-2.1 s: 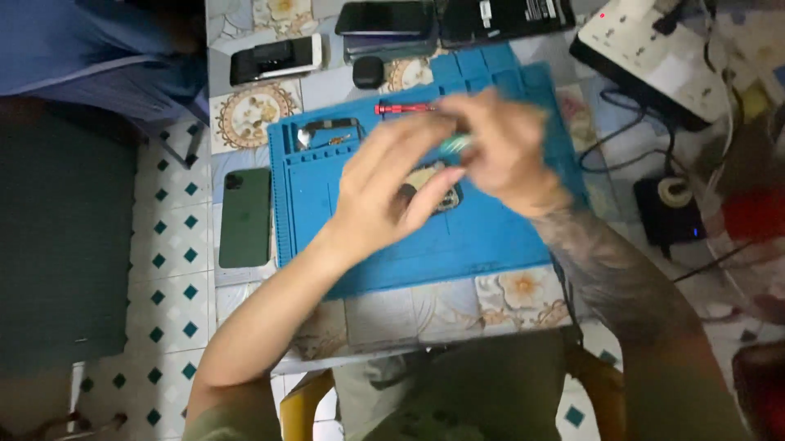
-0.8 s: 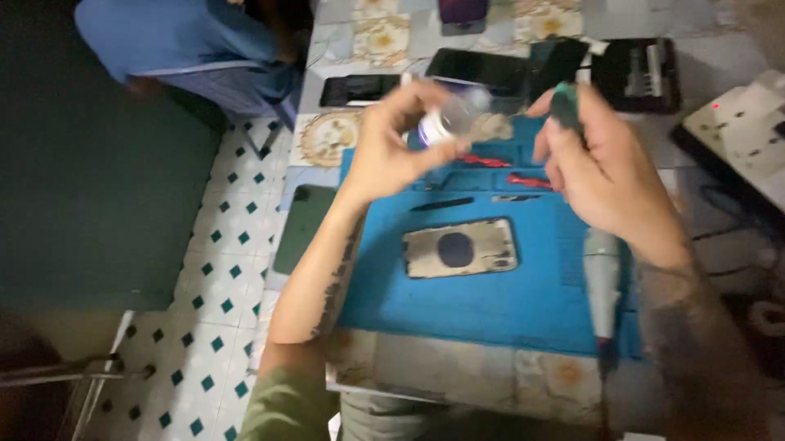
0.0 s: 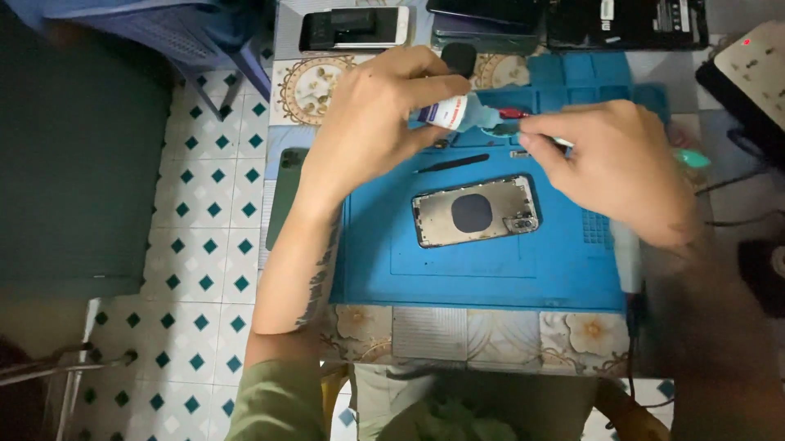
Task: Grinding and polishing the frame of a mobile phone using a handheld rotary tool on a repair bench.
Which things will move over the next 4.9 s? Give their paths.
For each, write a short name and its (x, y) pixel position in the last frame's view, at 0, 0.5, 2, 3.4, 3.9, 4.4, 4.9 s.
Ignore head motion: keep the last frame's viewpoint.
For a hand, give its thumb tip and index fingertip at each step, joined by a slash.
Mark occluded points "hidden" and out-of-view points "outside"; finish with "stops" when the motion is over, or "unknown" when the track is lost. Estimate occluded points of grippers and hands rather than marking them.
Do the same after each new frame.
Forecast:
green and white toothbrush: (570, 146) (584, 150) (685, 58) (504, 234) (490, 233) (509, 220) (563, 167)
small clear bottle with label: (456, 113) (460, 119) (402, 75) hidden hidden hidden hidden
empty metal phone frame: (476, 211) (476, 211) (485, 222) (456, 255) (456, 256) (437, 270) (492, 218)
left hand: (448, 127)/(463, 89) (448, 118)/(468, 96) (503, 257)/(499, 197) (442, 208)/(454, 190) (445, 210)/(453, 191) (443, 251)/(452, 197) (446, 240)/(415, 236)
right hand: (527, 136)/(519, 128) (528, 140)/(521, 143) (674, 85)/(668, 68) (509, 235)/(484, 224) (496, 232)/(475, 227) (518, 222)/(500, 212) (559, 173)/(558, 142)

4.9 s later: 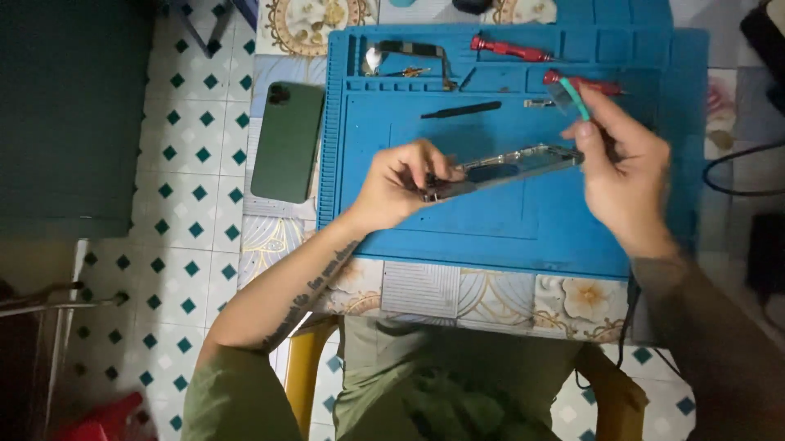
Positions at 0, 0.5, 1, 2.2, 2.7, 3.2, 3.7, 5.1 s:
green and white toothbrush: (586, 119) (605, 122) (483, 179) (451, 208) (575, 102) (607, 169) (481, 201) (534, 169)
empty metal phone frame: (500, 173) (493, 162) (486, 146) (483, 150) (483, 152) (497, 148) (488, 146) (490, 149)
left hand: (448, 194)/(415, 187) (456, 196)/(468, 169) (454, 182)/(467, 165) (455, 185)/(465, 164) (455, 191)/(462, 164) (439, 206)/(465, 168) (450, 186)/(473, 161) (442, 199)/(463, 166)
right hand: (581, 126)/(585, 89) (606, 137)/(605, 96) (507, 201)/(480, 175) (468, 229)/(446, 214) (577, 124)/(574, 92) (591, 174)/(606, 140) (502, 216)/(490, 199) (546, 186)/(541, 166)

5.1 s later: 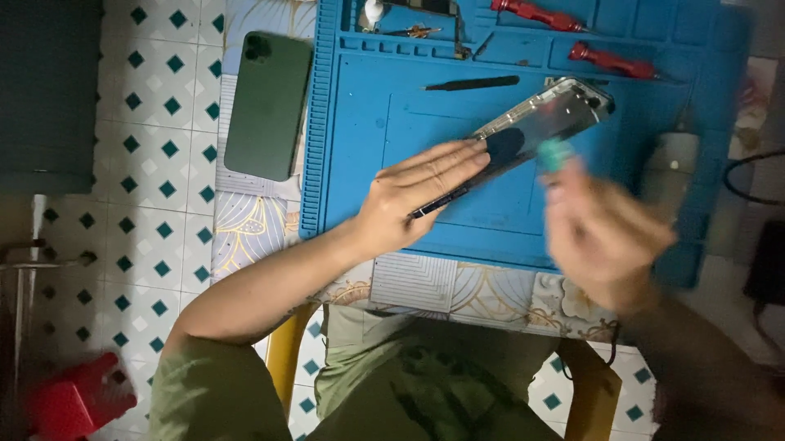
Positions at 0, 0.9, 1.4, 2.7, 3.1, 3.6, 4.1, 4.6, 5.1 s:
green and white toothbrush: (561, 169) (468, 208) hidden hidden (694, 114) stops
empty metal phone frame: (515, 145) (509, 143) (507, 144) (515, 150) (513, 143) (508, 137) (496, 132) stops
grey corded rotary tool: (669, 178) (669, 178) (669, 178) (712, 100) (662, 135) (631, 244) (565, 267) (550, 274) (557, 275)
left hand: (453, 199)/(480, 162) (462, 194)/(489, 154) (466, 190)/(479, 158) (479, 184)/(495, 152) (475, 180)/(492, 149) (473, 178)/(487, 143) (464, 180)/(478, 140) stops
right hand: (570, 187)/(572, 168) (487, 232)/(468, 210) (733, 93)/(764, 107) (722, 124)/(706, 63) (672, 172)/(710, 84) (579, 304)/(621, 255) (540, 282)/(564, 266) (552, 268)/(531, 238) (528, 295)/(553, 264)

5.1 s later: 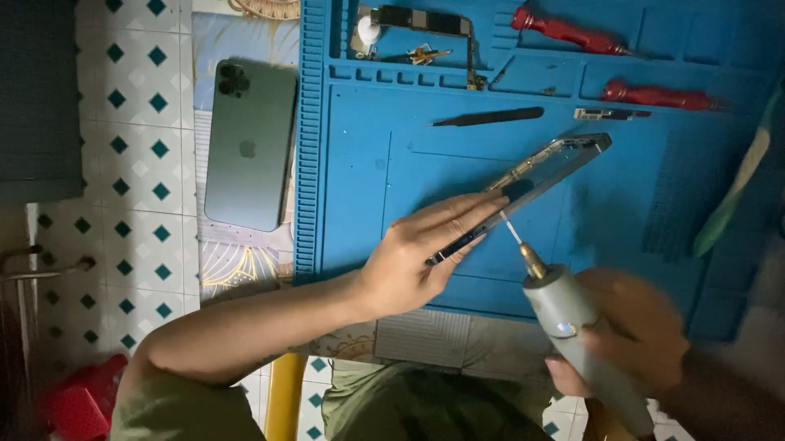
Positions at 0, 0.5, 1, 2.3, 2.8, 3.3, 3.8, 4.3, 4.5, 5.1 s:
grey corded rotary tool: (581, 337) (578, 340) (572, 344) (582, 337) (600, 321) (597, 326) (590, 326) (599, 323) (598, 324) (612, 318)
right hand: (548, 357)/(580, 334) (560, 371)/(574, 336) (558, 368)/(571, 338) (554, 359)/(588, 334) (579, 349)/(591, 326) (568, 343)/(590, 317) (567, 356)/(590, 362) (574, 333)/(614, 309) (570, 349)/(596, 320) (590, 339)/(631, 311)

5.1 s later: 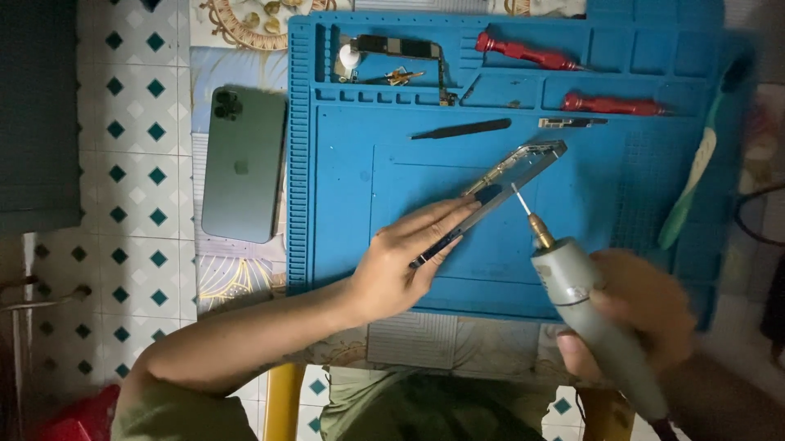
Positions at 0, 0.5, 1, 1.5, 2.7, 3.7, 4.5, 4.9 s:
grey corded rotary tool: (586, 310) (576, 323) (588, 312) (585, 319) (587, 330) (604, 304) (607, 304) (595, 318)
right hand: (566, 330)/(598, 299) (565, 330)/(591, 295) (573, 337)/(600, 293) (545, 325)/(577, 286) (552, 324)/(585, 291) (568, 299)/(605, 264) (572, 302)/(610, 264) (559, 321)/(596, 280)

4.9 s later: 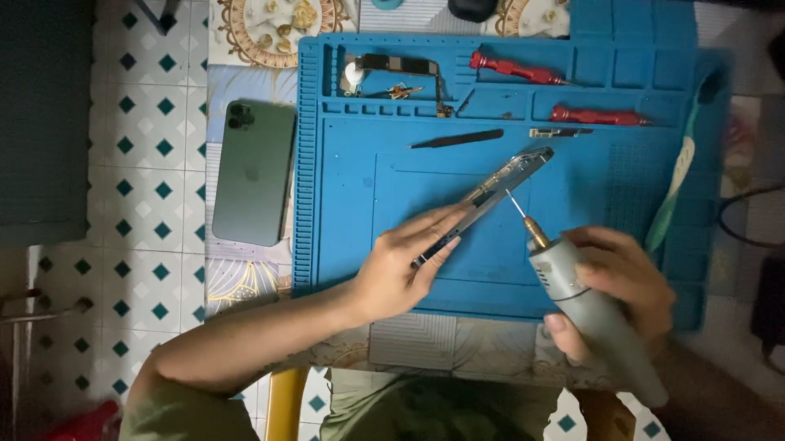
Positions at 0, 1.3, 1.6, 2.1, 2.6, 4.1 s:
grey corded rotary tool: (584, 309) (586, 307) (584, 310) (575, 320) (574, 313) (574, 328)
right hand: (551, 313)/(584, 273) (552, 310)/(583, 273) (551, 312)/(584, 276) (541, 321)/(569, 284) (539, 317)/(569, 279) (520, 317)/(557, 286)

